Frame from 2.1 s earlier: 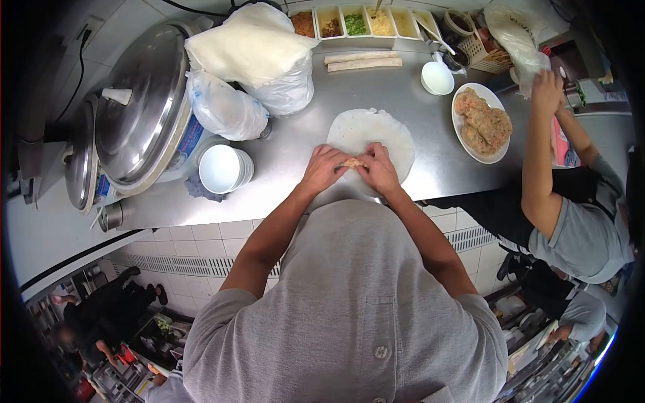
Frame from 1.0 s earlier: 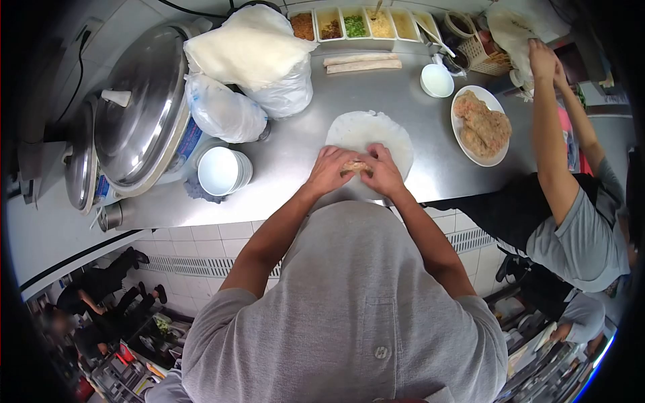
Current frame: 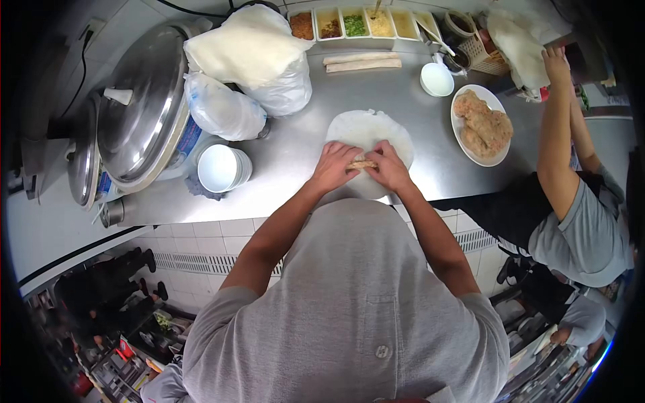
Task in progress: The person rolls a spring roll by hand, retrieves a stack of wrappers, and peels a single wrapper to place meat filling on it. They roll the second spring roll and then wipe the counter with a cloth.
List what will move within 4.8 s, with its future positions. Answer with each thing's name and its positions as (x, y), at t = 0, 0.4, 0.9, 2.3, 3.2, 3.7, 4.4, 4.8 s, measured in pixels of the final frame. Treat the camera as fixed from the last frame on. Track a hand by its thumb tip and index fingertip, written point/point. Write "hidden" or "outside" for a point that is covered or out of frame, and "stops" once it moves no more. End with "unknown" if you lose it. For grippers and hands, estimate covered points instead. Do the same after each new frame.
strip of minced meat filling: (362, 164) (368, 165) (372, 162) (368, 163) (348, 165) (362, 163) (369, 163) (362, 163)
left hand: (358, 171)/(360, 154) (367, 170)/(368, 157) (365, 169)/(366, 163) (365, 171)/(365, 156) (346, 173)/(345, 156) (350, 172)/(349, 155) (357, 170)/(354, 155) (339, 174)/(334, 161)
right hand: (369, 167)/(368, 160) (373, 167)/(370, 158) (374, 170)/(371, 163) (375, 170)/(371, 159) (354, 172)/(350, 163) (379, 169)/(379, 158) (453, 112)/(454, 107) (458, 106)/(458, 96)

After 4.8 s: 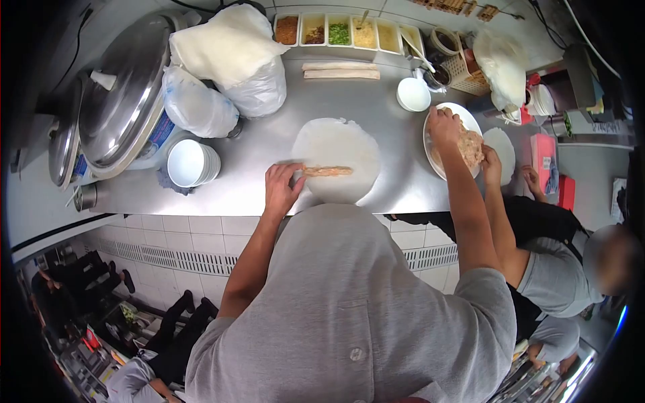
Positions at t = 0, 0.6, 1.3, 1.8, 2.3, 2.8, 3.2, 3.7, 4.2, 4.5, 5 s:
strip of minced meat filling: (328, 171) (328, 171) (352, 171) (311, 171) (355, 173) (358, 172) (352, 172) (348, 171) (353, 170) stops
left hand: (303, 180)/(299, 167) (297, 176)/(290, 163) (348, 171)/(351, 161) (357, 174)/(356, 173) (355, 180)/(360, 167) (360, 180)/(362, 170) (353, 179)/(354, 172) (350, 174)/(351, 169) (354, 179)/(356, 168) stops
right hand: (433, 122)/(434, 113) (431, 124)/(431, 109) (362, 178)/(364, 161) (365, 174)/(364, 169) (365, 179)/(362, 167) (367, 178)/(366, 167) (360, 178)/(359, 169) (357, 177)/(355, 170) (361, 179)/(361, 168) (364, 178)/(363, 169) (365, 174)/(363, 166)

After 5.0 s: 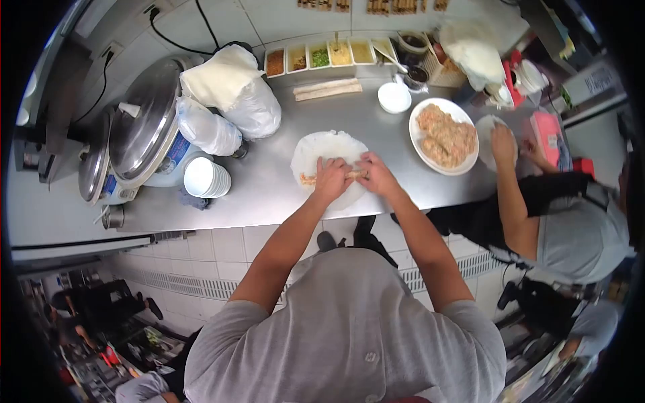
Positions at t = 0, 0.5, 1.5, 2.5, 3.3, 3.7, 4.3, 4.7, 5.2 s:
strip of minced meat filling: (351, 175) (353, 173) (356, 174) (333, 177) (332, 176) (332, 176) hidden hidden hidden
left hand: (351, 181)/(352, 172) (357, 179)/(356, 172) (357, 182)/(356, 172) (310, 189)/(308, 180) (328, 205)/(328, 201) (328, 196)/(327, 188) (313, 163)/(314, 158) (329, 178)/(331, 162) (328, 183)/(330, 166)
right hand: (358, 177)/(355, 169) (361, 177)/(359, 169) (365, 180)/(363, 165) (360, 179)/(357, 161) (363, 203)/(357, 194) (360, 190)/(357, 185) (352, 156)/(353, 153) (350, 149)/(351, 147) (348, 137)/(352, 134)

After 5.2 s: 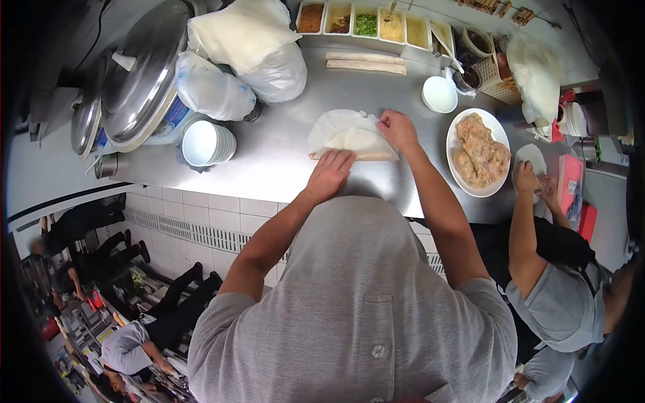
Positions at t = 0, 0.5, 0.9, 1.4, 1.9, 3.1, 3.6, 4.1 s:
left hand: (346, 173)/(353, 155) (372, 174)/(381, 159) (375, 177)/(386, 161) (339, 168)/(342, 157) (331, 167)/(334, 156) (364, 172)/(368, 160) (375, 173)/(379, 163) (384, 176)/(387, 167)
right hand: (378, 124)/(383, 121) (378, 123)/(385, 120) (380, 126)/(386, 125) (361, 118)/(361, 116) (349, 129)/(342, 123) (352, 129)/(344, 122) (366, 131)/(365, 129) (365, 132)/(364, 129)

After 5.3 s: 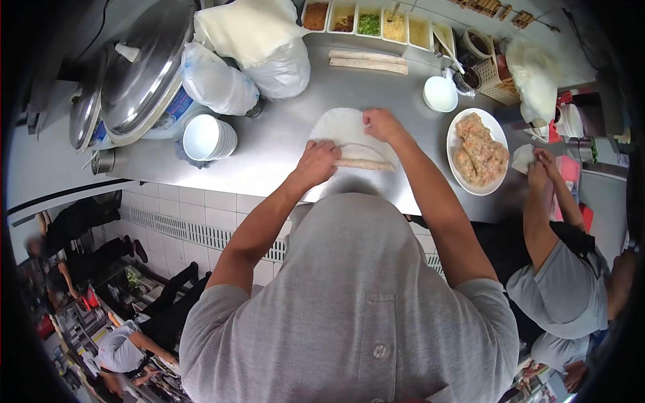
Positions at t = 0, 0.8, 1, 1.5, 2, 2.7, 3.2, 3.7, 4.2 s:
left hand: (334, 166)/(337, 158) (359, 168)/(360, 161) (362, 171)/(363, 163) (370, 171)/(374, 164) (378, 173)/(383, 167) (331, 169)/(333, 158) (341, 169)/(343, 160) (354, 171)/(357, 162) (360, 173)/(366, 162)

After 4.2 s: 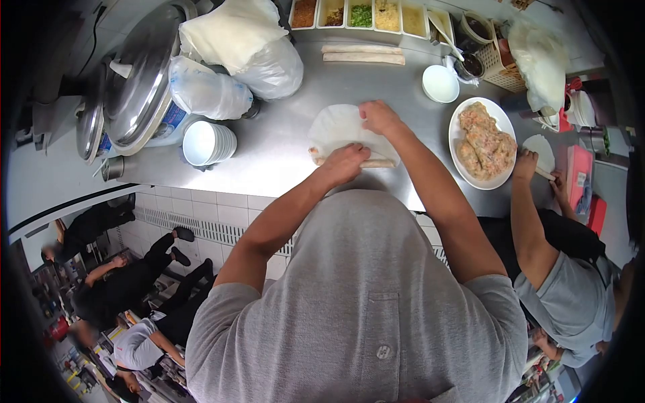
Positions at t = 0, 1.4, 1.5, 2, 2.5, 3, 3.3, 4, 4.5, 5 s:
round white spring roll wrapper: (352, 139) (354, 147) (358, 146) (406, 164) (406, 164) (336, 145) (329, 143) (345, 141) (349, 141) (344, 134)
left hand: (359, 169)/(364, 158) (310, 156)/(313, 152) (307, 154)/(311, 151) (465, 158)/(468, 155) (382, 132)/(389, 124) (326, 168)/(326, 159) (331, 166)/(331, 158) (333, 173)/(334, 163) (337, 171)/(337, 164) (334, 164)/(334, 161)
right hand: (366, 126)/(363, 118) (387, 145)/(387, 141) (388, 152)/(388, 148) (435, 198)/(434, 192) (431, 193)/(431, 187) (368, 169)/(368, 163) (364, 172)/(364, 163) (370, 170)/(370, 161) (375, 170)/(375, 162) (375, 160)/(374, 158)

